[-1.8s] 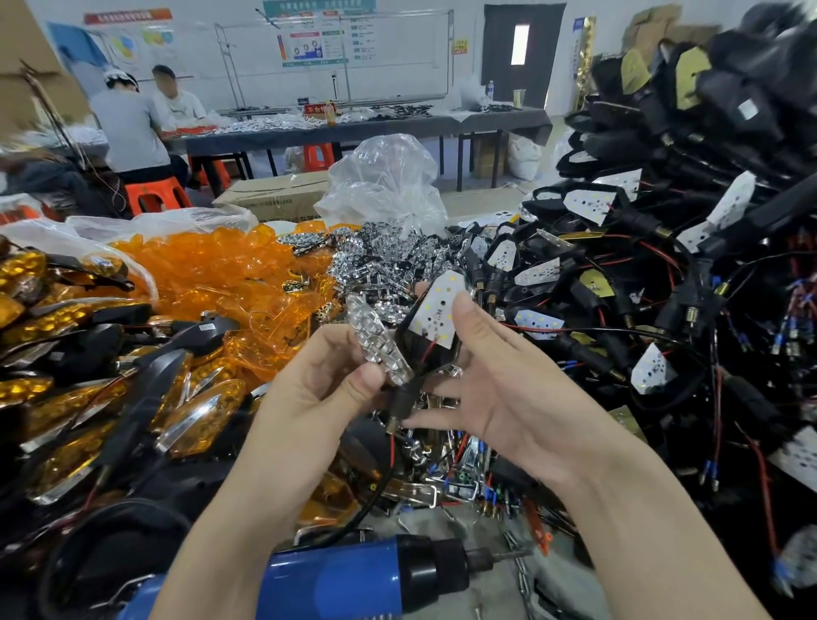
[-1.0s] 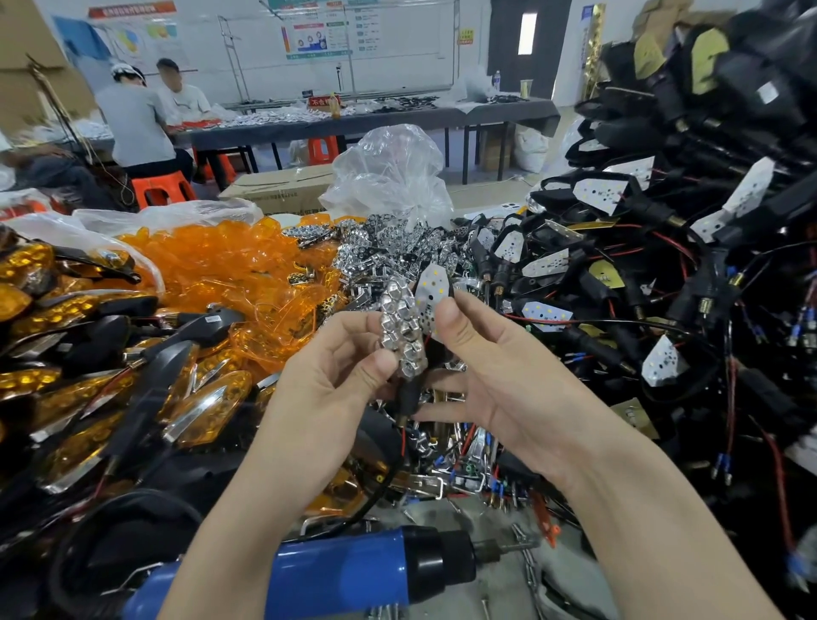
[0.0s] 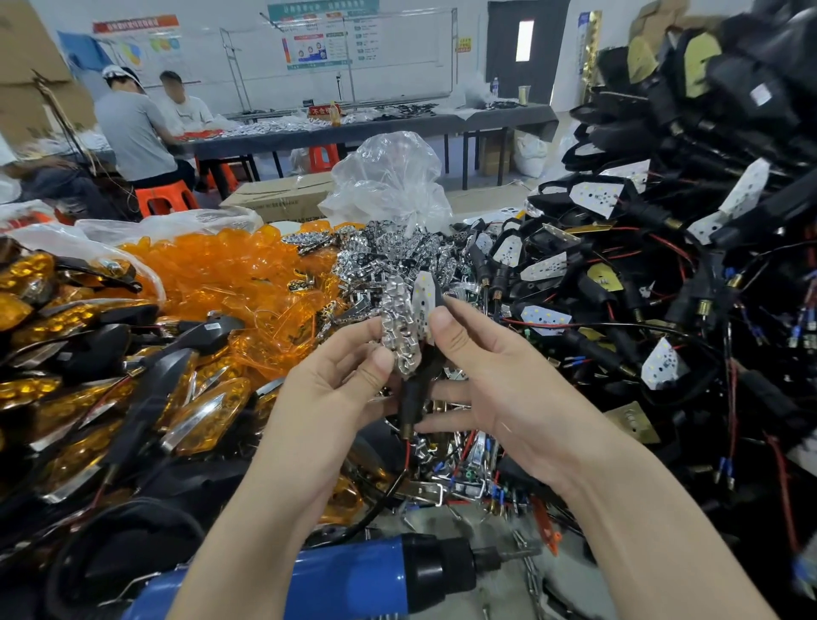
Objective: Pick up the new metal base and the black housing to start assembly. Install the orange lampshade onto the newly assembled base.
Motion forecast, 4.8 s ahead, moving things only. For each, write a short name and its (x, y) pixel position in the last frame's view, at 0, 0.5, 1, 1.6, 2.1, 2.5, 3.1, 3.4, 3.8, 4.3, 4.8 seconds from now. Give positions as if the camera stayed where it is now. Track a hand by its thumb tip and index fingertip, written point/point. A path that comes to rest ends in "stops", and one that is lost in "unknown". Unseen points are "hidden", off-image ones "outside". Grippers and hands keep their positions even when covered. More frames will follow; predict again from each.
black lamp housing with LED board and wires: (426, 352) (419, 358) (420, 354) (425, 357) (419, 359) (435, 353) (515, 301) (505, 296) (502, 298) (501, 304) (501, 304)
chrome reflector base with holes: (400, 326) (393, 327) (391, 332) (404, 326) (414, 323) (443, 320) (540, 282) (527, 277) (525, 280) stops
left hand: (388, 351)/(398, 323) (385, 356)/(390, 324) (389, 365)/(388, 322) (387, 348)/(399, 311) (392, 344)/(402, 316) (412, 343)/(417, 315) (451, 383)/(463, 361) (437, 374)/(451, 382) (437, 373)/(457, 382) (434, 367)/(463, 381) (438, 370)/(461, 390)
right hand: (430, 314)/(405, 300) (424, 322)/(400, 308) (431, 318)/(409, 313) (427, 310)/(403, 308) (419, 320)/(400, 305) (416, 333)/(420, 308) (518, 282)/(509, 275) (502, 283)/(489, 263) (503, 281)/(485, 262) (496, 285)/(493, 270) (499, 285)/(490, 281)

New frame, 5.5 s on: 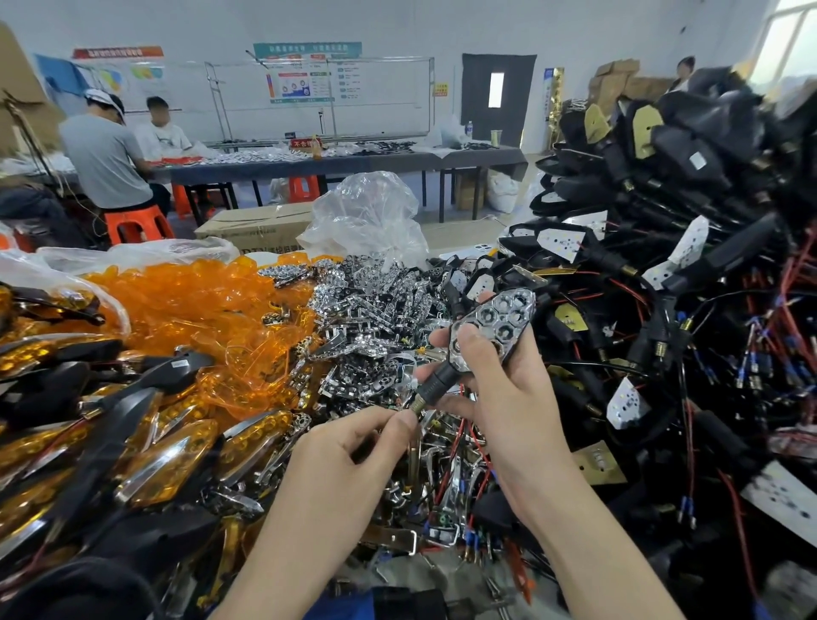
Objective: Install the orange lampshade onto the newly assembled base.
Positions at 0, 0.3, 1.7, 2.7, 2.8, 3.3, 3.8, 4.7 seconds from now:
black lamp housing with LED board and wires: (472, 348) (474, 347) (470, 349) (467, 352) (467, 353) (461, 349) (463, 348) (458, 364)
chrome reflector base with holes: (493, 329) (494, 328) (496, 330) (493, 336) (493, 337) (488, 332) (486, 333) (473, 354)
left hand: (411, 415)/(422, 431) (410, 420)/(427, 418) (400, 414)/(420, 421) (388, 408)/(398, 388) (385, 409)/(399, 388) (377, 406)/(389, 393) (377, 408)/(393, 403) (375, 419)/(392, 424)
right hand: (461, 328)/(462, 312) (461, 330)/(458, 311) (464, 325)/(460, 322) (466, 323)/(452, 325) (466, 322)/(453, 325) (462, 327)/(445, 319) (458, 329)/(445, 318) (512, 320)/(459, 321)

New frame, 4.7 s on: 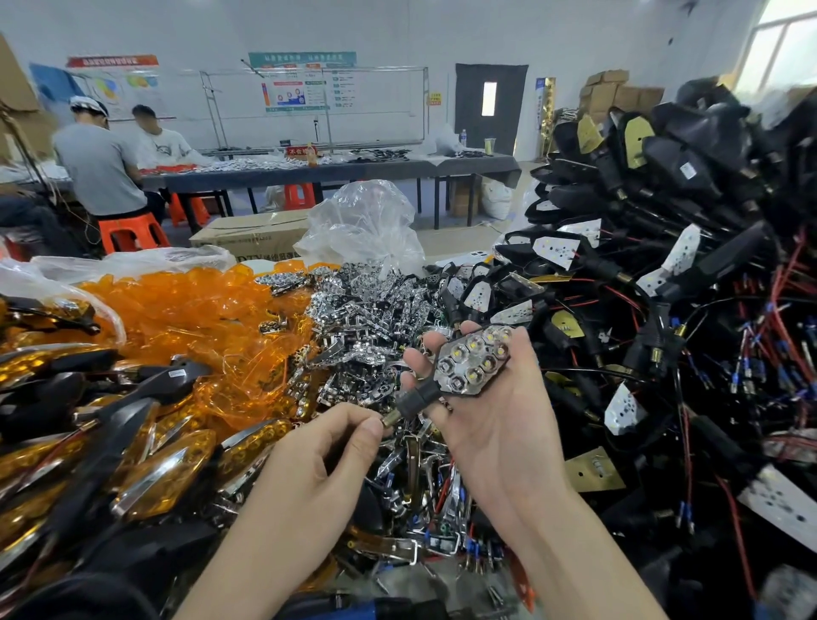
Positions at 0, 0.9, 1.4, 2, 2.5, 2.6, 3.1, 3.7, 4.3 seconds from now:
black lamp housing with LED board and wires: (457, 371) (431, 393) (424, 398) (427, 400) (490, 386) (490, 386) (499, 380) (512, 376) (507, 377)
chrome reflector base with holes: (471, 360) (429, 386) (423, 390) (425, 391) (499, 369) (499, 368) (507, 362) (524, 358) (519, 359)
left hand: (376, 427)/(392, 432) (430, 409)/(431, 358) (433, 402)/(449, 406) (439, 395)/(442, 359) (474, 437)/(491, 407) (474, 440)/(495, 399) (480, 434)/(495, 396) (463, 453)/(492, 477) (459, 445)/(486, 482)
right hand: (509, 327)/(457, 329) (436, 340)/(401, 354) (427, 349)/(400, 364) (428, 352)/(402, 365) (510, 315)/(490, 322) (512, 314)/(492, 321) (516, 305)/(498, 311) (534, 303)/(516, 308) (532, 307)/(512, 313)

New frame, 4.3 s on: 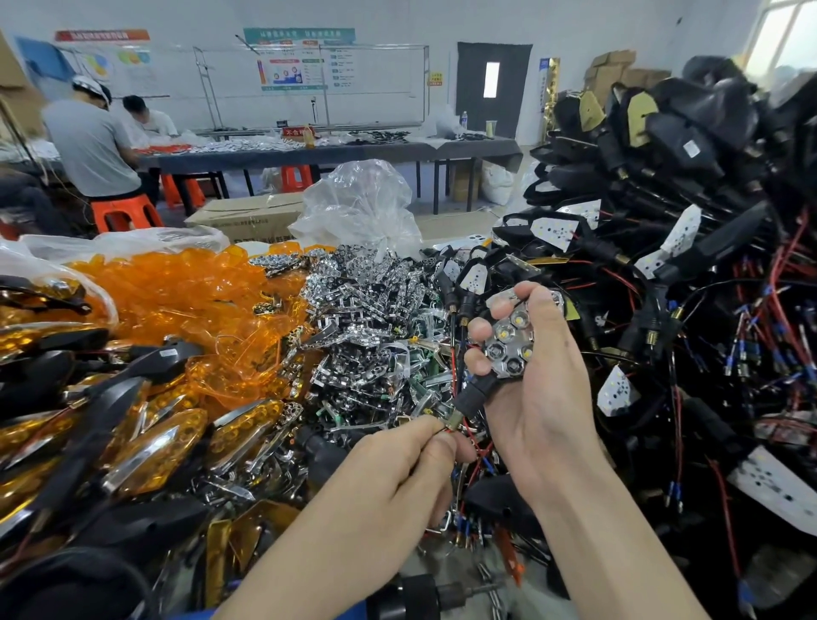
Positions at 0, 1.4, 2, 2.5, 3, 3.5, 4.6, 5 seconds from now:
black lamp housing with LED board and wires: (500, 358) (425, 400) (457, 415) (444, 420) (442, 423) (442, 427) (432, 423) (430, 429)
chrome reflector base with holes: (513, 340) (423, 391) (460, 394) (448, 398) (446, 401) (446, 404) (439, 401) (437, 406)
orange lampshade: hidden hidden hidden hidden hidden hidden (317, 346) (391, 382)
left hand: (450, 426)/(477, 462) (435, 393)/(452, 399) (332, 394)/(350, 398) (291, 480)/(305, 394) (313, 442)/(322, 392) (251, 393)/(265, 365) (290, 337)/(313, 314) (357, 367)/(378, 349)
right hand: (528, 288)/(508, 294) (427, 331)/(398, 359) (459, 325)/(441, 352) (436, 337)/(418, 356) (432, 343)/(414, 357) (432, 345)/(418, 361) (430, 342)/(420, 356) (420, 343)/(401, 355)

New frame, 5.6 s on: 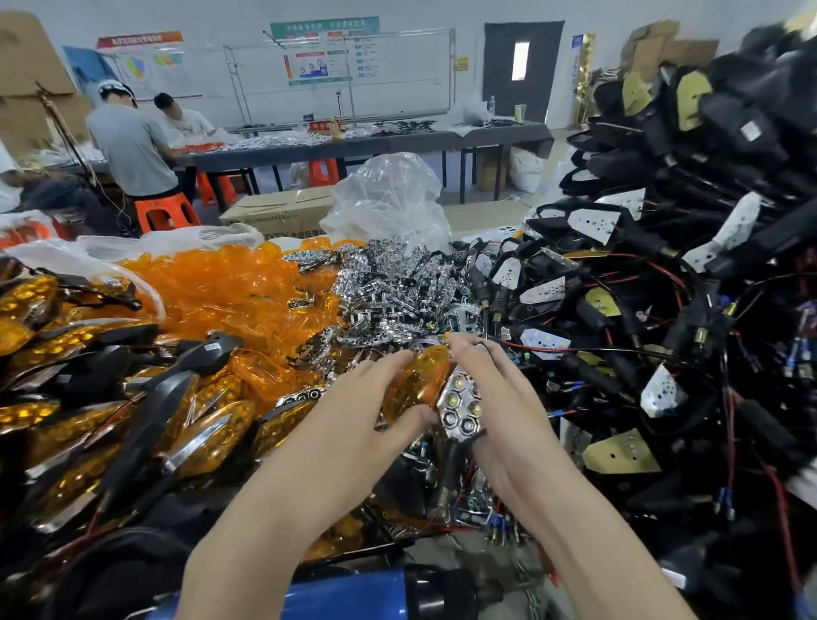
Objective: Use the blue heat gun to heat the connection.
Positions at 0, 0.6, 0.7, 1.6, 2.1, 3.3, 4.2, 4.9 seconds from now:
black lamp housing with LED board and wires: (458, 422) (503, 370) (503, 369) (502, 367) (493, 368) (486, 379) (546, 401) (502, 413)
chrome reflector base with holes: (462, 400) (510, 355) (510, 354) (492, 360) hidden hidden hidden hidden
orange lampshade: (416, 386) (426, 379) (426, 378) (463, 353) (473, 349) (489, 359) (560, 363) (505, 379)
left hand: (438, 404)/(424, 339) (445, 403)/(430, 354) (443, 403)/(429, 352) (486, 393)/(483, 334) (484, 386)/(503, 320) (474, 356)/(515, 322) (440, 433)/(417, 419) (405, 369)/(421, 367)
right hand: (444, 342)/(441, 340) (492, 330)/(496, 312) (489, 331)/(494, 310) (487, 311)/(473, 303) (503, 308)/(454, 307) (489, 314)/(460, 319) (540, 323)/(544, 332) (475, 340)/(477, 351)

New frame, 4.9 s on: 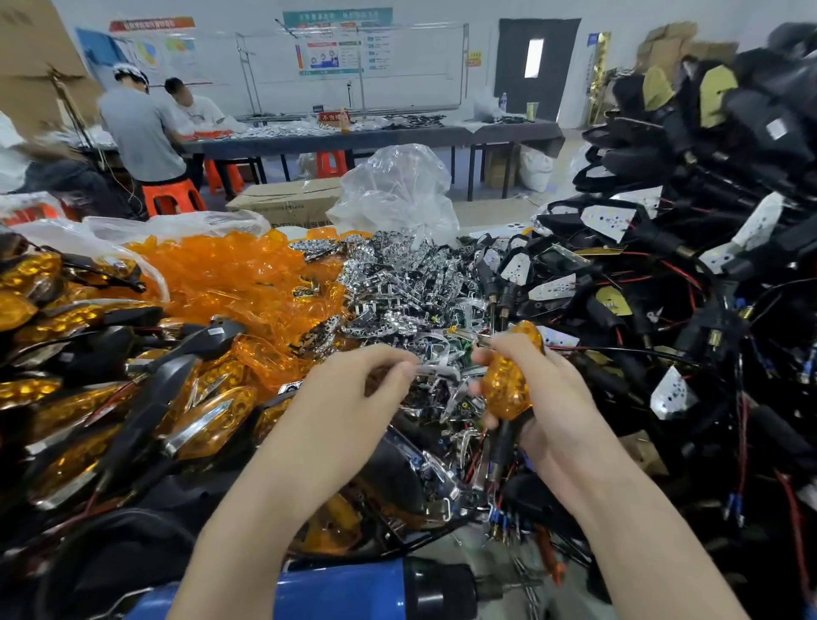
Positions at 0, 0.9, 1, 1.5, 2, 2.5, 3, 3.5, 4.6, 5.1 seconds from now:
black lamp housing with LED board and wires: (507, 409) (486, 408) (487, 411) (490, 409) (486, 405) (484, 402) (491, 409) stops
orange lampshade: (511, 375) (498, 372) (498, 374) (501, 374) (491, 370) (488, 372) (499, 371) (508, 375) (494, 371) (496, 369)
chrome trim clip: (431, 371) (460, 358) (457, 355) (430, 349) (476, 348) (476, 349) (482, 358) (490, 380) (474, 386) (478, 383)
left hand: (409, 361)/(426, 359) (447, 355)/(461, 341) (457, 371)/(467, 331) (434, 346)/(453, 337) (472, 363)/(480, 326) (480, 367)/(493, 327) (494, 371)/(503, 349) (471, 372)/(485, 391) (474, 386)/(498, 382) unknown
right hand: (482, 334)/(484, 346) (470, 341)/(467, 339) (467, 340)/(463, 341) (525, 306)/(476, 334) (524, 316)/(466, 332) (522, 315)/(466, 333) (476, 331)/(472, 334) (490, 334)/(472, 353) (474, 333)/(467, 342) (476, 337)/(467, 343)

